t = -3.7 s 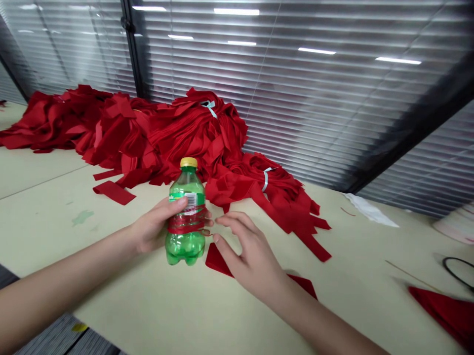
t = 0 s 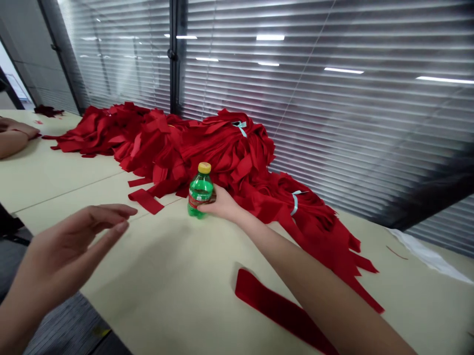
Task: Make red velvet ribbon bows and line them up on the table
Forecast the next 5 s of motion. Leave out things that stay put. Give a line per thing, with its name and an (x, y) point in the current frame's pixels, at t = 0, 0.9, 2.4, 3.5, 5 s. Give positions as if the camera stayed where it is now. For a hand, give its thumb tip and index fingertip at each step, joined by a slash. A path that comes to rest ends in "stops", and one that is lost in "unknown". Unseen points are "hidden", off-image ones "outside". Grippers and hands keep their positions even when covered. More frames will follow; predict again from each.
green bottle wound with red thread: (201, 192) (236, 206) stops
red velvet ribbon strip: (290, 316) (290, 316) (289, 300) (305, 308) (303, 304)
right hand: (197, 193)/(197, 189) (225, 237)/(222, 231) (306, 319)/(307, 339) (307, 322)/(303, 334) (311, 321)/(303, 327)

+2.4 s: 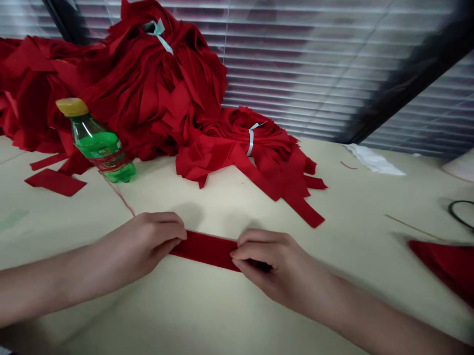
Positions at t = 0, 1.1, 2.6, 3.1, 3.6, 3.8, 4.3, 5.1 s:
red velvet ribbon strip: (211, 250) (233, 253) (236, 250) (235, 250) (237, 253) stops
left hand: (179, 236)/(189, 247) (227, 260)/(230, 273) unknown
right hand: (241, 256)/(237, 275) (240, 259)/(236, 270) (245, 256)/(237, 264) (244, 256)/(237, 262) (244, 244)/(237, 249) (245, 245)/(236, 247) (247, 239)/(238, 248) (247, 237)/(241, 247)

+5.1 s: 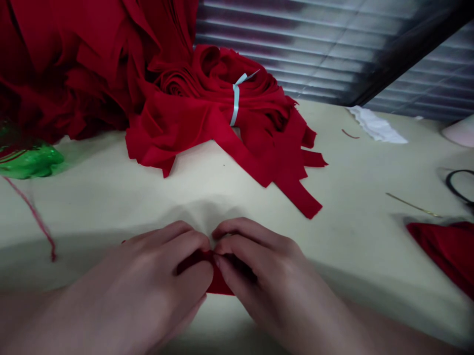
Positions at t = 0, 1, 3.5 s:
left hand: (200, 276)/(209, 283) (175, 270)/(209, 263) unknown
right hand: (223, 251)/(214, 266) (219, 275)/(213, 295) (227, 286)/(208, 232)

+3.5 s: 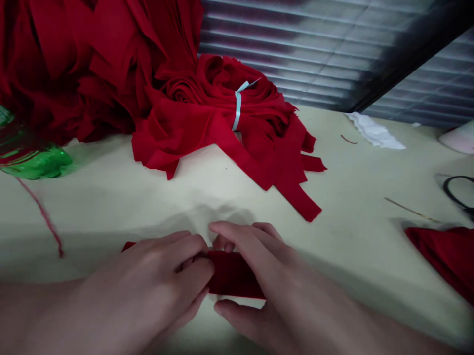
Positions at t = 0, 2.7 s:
right hand: (229, 285)/(211, 233) (283, 295)/(276, 290)

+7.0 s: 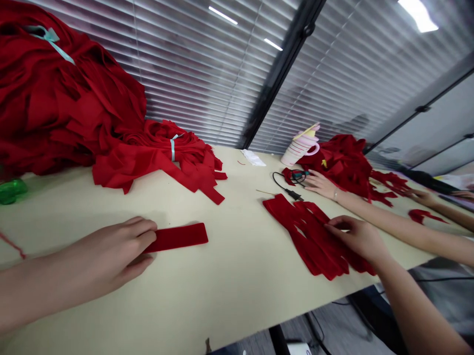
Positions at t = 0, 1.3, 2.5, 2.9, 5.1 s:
bunch of flat red velvet strips: (318, 237) (318, 237) (313, 238) (308, 237) (353, 225)
right hand: (325, 224)/(328, 224) (335, 222)/(339, 222) (312, 221)/(313, 218) (314, 221)/(317, 220) (341, 216)/(343, 213)

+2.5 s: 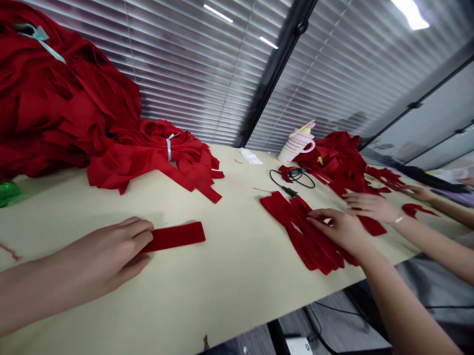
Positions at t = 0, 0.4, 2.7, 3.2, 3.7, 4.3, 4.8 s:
red velvet ribbon strip: (160, 239) (160, 238) (160, 238) (161, 238) (159, 239) (150, 241) (151, 241)
bunch of flat red velvet strips: (310, 234) (304, 233) (348, 220) (347, 221) (256, 198) stops
left hand: (152, 253)/(154, 248) (150, 253)/(154, 248) (152, 253)/(152, 254) (153, 254)/(158, 244) (150, 245)/(158, 248) (145, 240)/(151, 250) (148, 250)/(151, 246)
right hand: (308, 217)/(309, 214) (310, 218)/(313, 216) (337, 212)/(339, 209) (342, 203)/(346, 203) (201, 224)/(196, 221) (154, 243)/(151, 248) (161, 245)/(156, 234)

